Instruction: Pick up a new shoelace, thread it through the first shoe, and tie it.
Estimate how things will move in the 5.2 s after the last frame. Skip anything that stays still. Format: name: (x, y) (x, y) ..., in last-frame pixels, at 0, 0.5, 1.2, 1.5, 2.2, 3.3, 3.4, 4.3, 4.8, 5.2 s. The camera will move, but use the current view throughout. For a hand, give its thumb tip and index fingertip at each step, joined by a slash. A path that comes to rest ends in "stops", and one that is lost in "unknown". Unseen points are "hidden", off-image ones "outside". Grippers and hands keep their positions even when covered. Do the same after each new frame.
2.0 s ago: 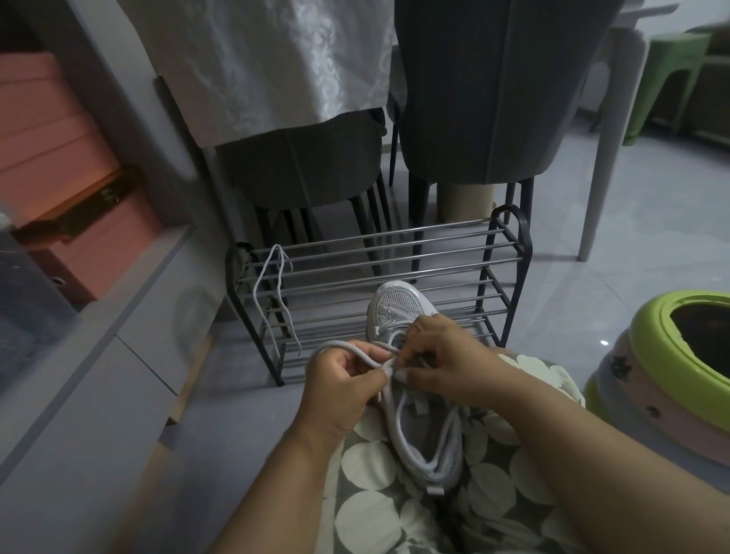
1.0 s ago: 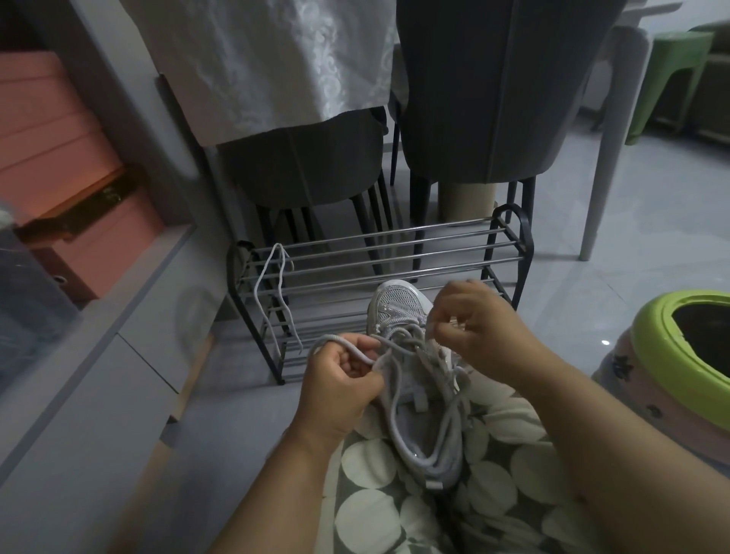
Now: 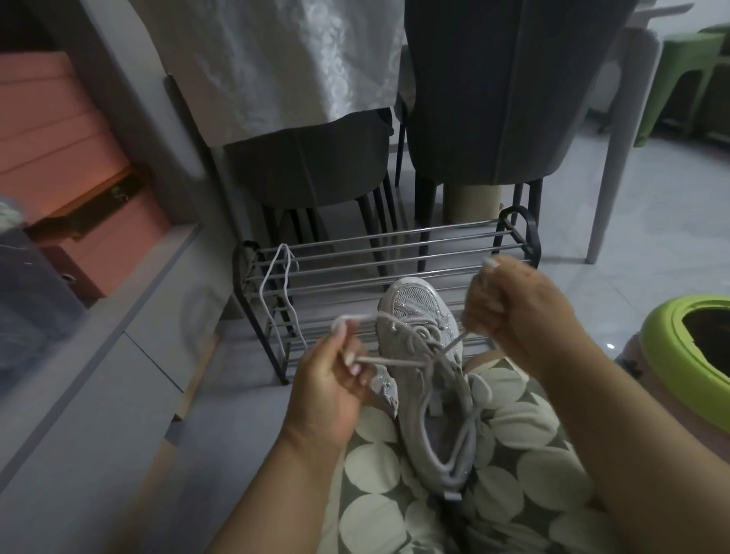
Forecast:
light grey shoelace: (416, 361) (413, 356) (419, 353) (422, 350) (404, 354) (426, 354) (424, 345) (424, 320) (416, 344) (416, 344)
left hand: (350, 321)/(360, 327) (340, 306)/(339, 319) (410, 367)/(392, 340) (394, 369)/(387, 343) (391, 375)/(388, 357) (388, 380)/(383, 361) (392, 378)/(384, 358) (405, 278)/(423, 298) (426, 360)/(433, 378) (426, 362)/(438, 373)
right hand: (477, 265)/(499, 293) (442, 358)/(454, 355) (463, 297)/(486, 306) (466, 332)/(475, 337) (394, 365)/(404, 362) (427, 358)/(431, 357) (445, 350)/(445, 354) (441, 356)/(431, 366) (440, 346)/(439, 336) (427, 358)/(432, 347)

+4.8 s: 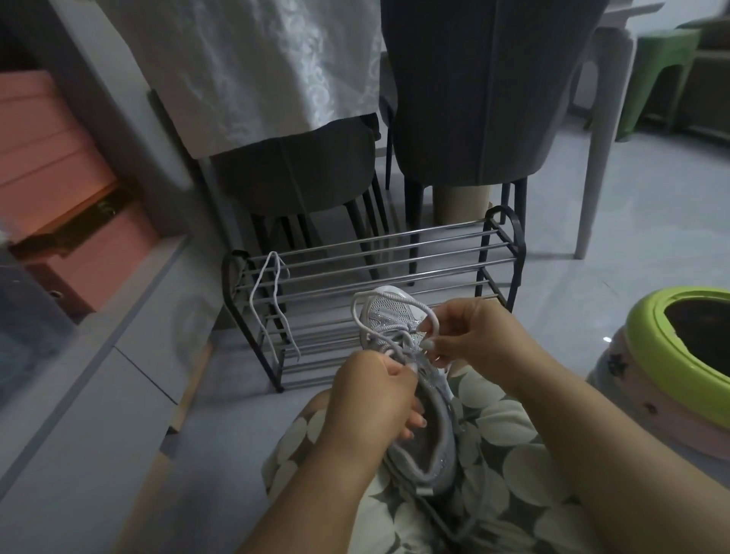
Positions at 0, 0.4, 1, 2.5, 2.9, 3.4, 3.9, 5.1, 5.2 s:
light grey mesh sneaker: (424, 388) (422, 388) (425, 395) (412, 395) (403, 390) (413, 401) (404, 389) stops
light grey shoelace: (399, 346) (399, 347) (400, 352) (407, 350) (387, 360) (405, 351) (387, 358) (398, 355) (398, 353)
left hand: (410, 361)/(417, 380) (409, 364)/(421, 374) (417, 369)/(427, 379) (415, 364)/(415, 385) (313, 323)/(306, 337) (421, 374)/(412, 375) (357, 324)/(349, 347) (365, 335)/(375, 346) (381, 339)/(385, 346)
right hand: (422, 347)/(421, 337) (410, 359)/(414, 348) (419, 377)/(420, 367) (424, 386)/(415, 359) (422, 324)/(433, 340) (427, 313)/(417, 336) (411, 348)/(422, 354) (411, 319)/(418, 334) (402, 329)/(408, 336)

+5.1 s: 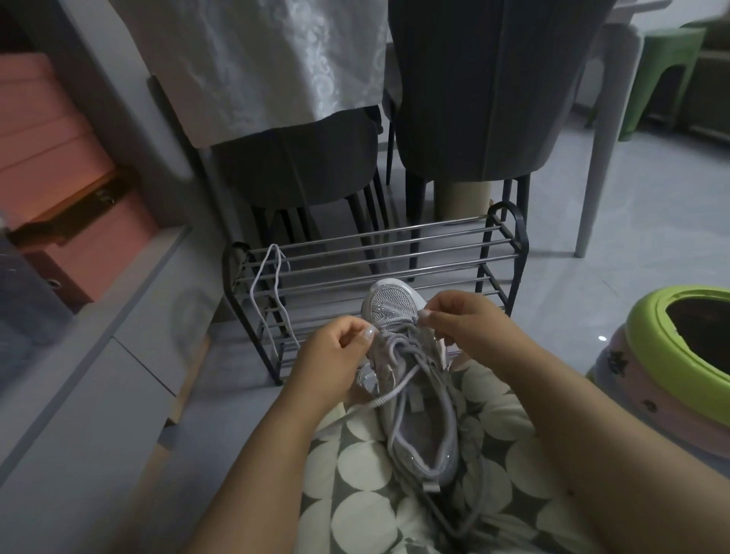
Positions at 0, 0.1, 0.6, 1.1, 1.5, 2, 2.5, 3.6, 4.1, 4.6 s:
left hand: (370, 329)/(380, 339) (386, 332)/(390, 340) (390, 341)/(389, 353) (392, 344)/(386, 355) (383, 336)/(380, 348) (391, 333)/(390, 347) (387, 329)/(393, 362) (388, 334)/(398, 358) (388, 337)/(377, 358) (403, 347)/(394, 362)
right hand: (416, 313)/(423, 328) (407, 323)/(413, 330) (407, 334)/(412, 326) (416, 334)/(417, 342) (412, 327)/(421, 334) (401, 336)/(420, 342) (394, 319)/(410, 355) (409, 332)/(418, 343) (416, 332)/(428, 344) (399, 358)/(406, 349)

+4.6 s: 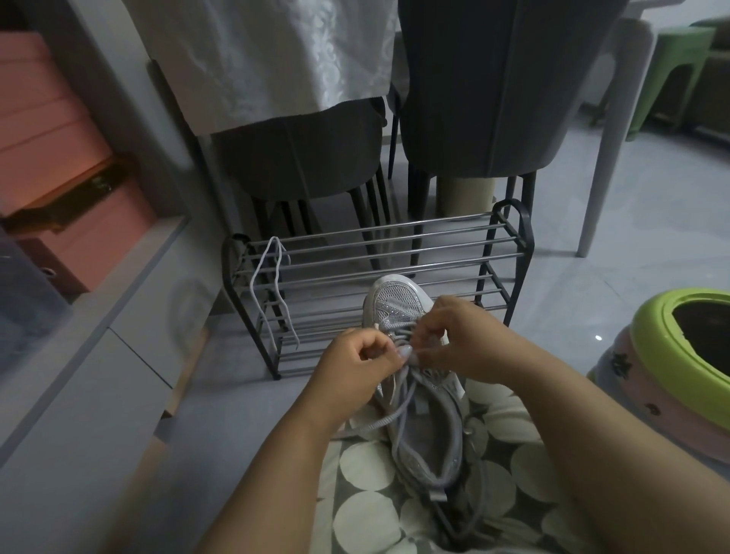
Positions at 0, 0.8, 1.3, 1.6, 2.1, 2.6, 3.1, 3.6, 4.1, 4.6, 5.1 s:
light grey mesh sneaker: (417, 386) (418, 392) (419, 391) (416, 389) (417, 385) (417, 388) (415, 386) (416, 387) (418, 391) (416, 407) (409, 388)
light grey shoelace: (405, 353) (404, 355) (405, 360) (404, 362) (406, 353) (408, 353) (401, 356) (404, 354) (396, 359) (381, 365) (402, 390)
left hand: (408, 347)/(399, 362) (399, 370)/(399, 376) (401, 372)/(395, 372) (387, 372)/(384, 374) (395, 343)/(391, 361) (406, 341)/(392, 361) (390, 341)/(383, 369) (386, 345)/(378, 372) (394, 368)/(387, 369) (382, 374)/(377, 364) (382, 372)/(374, 352)
right hand: (404, 358)/(411, 349) (416, 363)/(414, 372) (407, 374)/(418, 367) (429, 374)/(431, 367) (408, 349)/(418, 355) (410, 353)/(419, 354) (411, 355)/(429, 358) (420, 331)/(438, 346) (404, 363)/(404, 357) (383, 375)/(395, 374) (445, 431)/(435, 424)

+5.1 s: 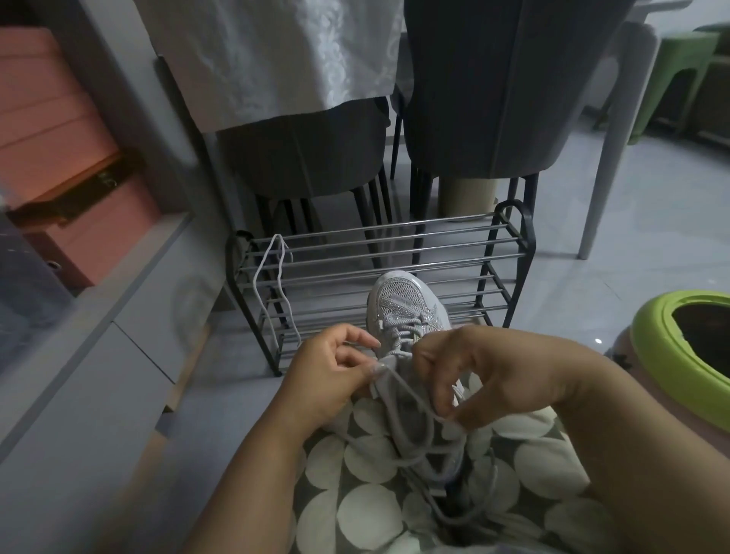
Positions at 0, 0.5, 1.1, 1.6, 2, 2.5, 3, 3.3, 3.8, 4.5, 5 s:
light grey mesh sneaker: (411, 383) (412, 380) (423, 375) (422, 378) (420, 378) (421, 376) (422, 374) (421, 375) (430, 379) (425, 384) (425, 384)
light grey shoelace: (405, 383) (406, 398) (419, 360) (415, 358) (417, 362) (409, 361) (415, 357) (409, 362) (420, 352) (426, 338) (418, 365)
left hand: (384, 367)/(377, 346) (380, 360)/(406, 362) (440, 377)/(428, 374) (426, 382)/(416, 382) (417, 392)/(404, 385) (420, 407)/(410, 408) (441, 440)/(433, 431) (439, 387)/(401, 408) (439, 371)/(447, 393) (383, 316)/(394, 320) (417, 411)/(430, 392)
right hand: (447, 423)/(437, 416) (428, 396)/(428, 382) (434, 372)/(441, 354) (434, 360)/(447, 354) (437, 356)/(455, 351) (435, 359)/(453, 354) (437, 356)/(456, 351) (436, 356)/(457, 354) (437, 356)/(454, 355) (471, 367)/(477, 369) (439, 353)/(433, 345)

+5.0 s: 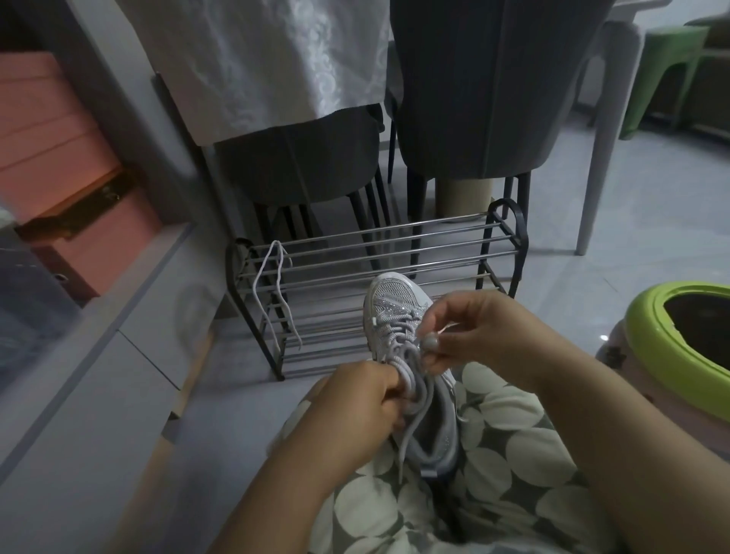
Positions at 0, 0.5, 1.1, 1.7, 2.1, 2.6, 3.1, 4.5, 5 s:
light grey mesh sneaker: (415, 377) (412, 375) (416, 375) (412, 376) (413, 376) (413, 367) (400, 340) (426, 390) (424, 390)
light grey shoelace: (408, 360) (407, 366) (412, 366) (404, 364) (405, 353) (403, 334) (393, 311) (419, 369) (418, 374)
left hand: (408, 403)/(421, 386) (400, 383)/(391, 396) (418, 377)/(397, 386) (400, 377)/(381, 367) (393, 361)/(378, 375) (388, 346)/(378, 368) (377, 306)/(370, 319) (407, 367)/(405, 376) (408, 380)/(407, 388)
right hand: (427, 347)/(421, 339) (422, 384)/(413, 380) (442, 386)/(423, 359) (409, 373)/(422, 348) (418, 357)/(432, 350) (434, 339)/(444, 341) (423, 299)/(416, 301) (441, 368)/(436, 369) (439, 376)/(434, 375)

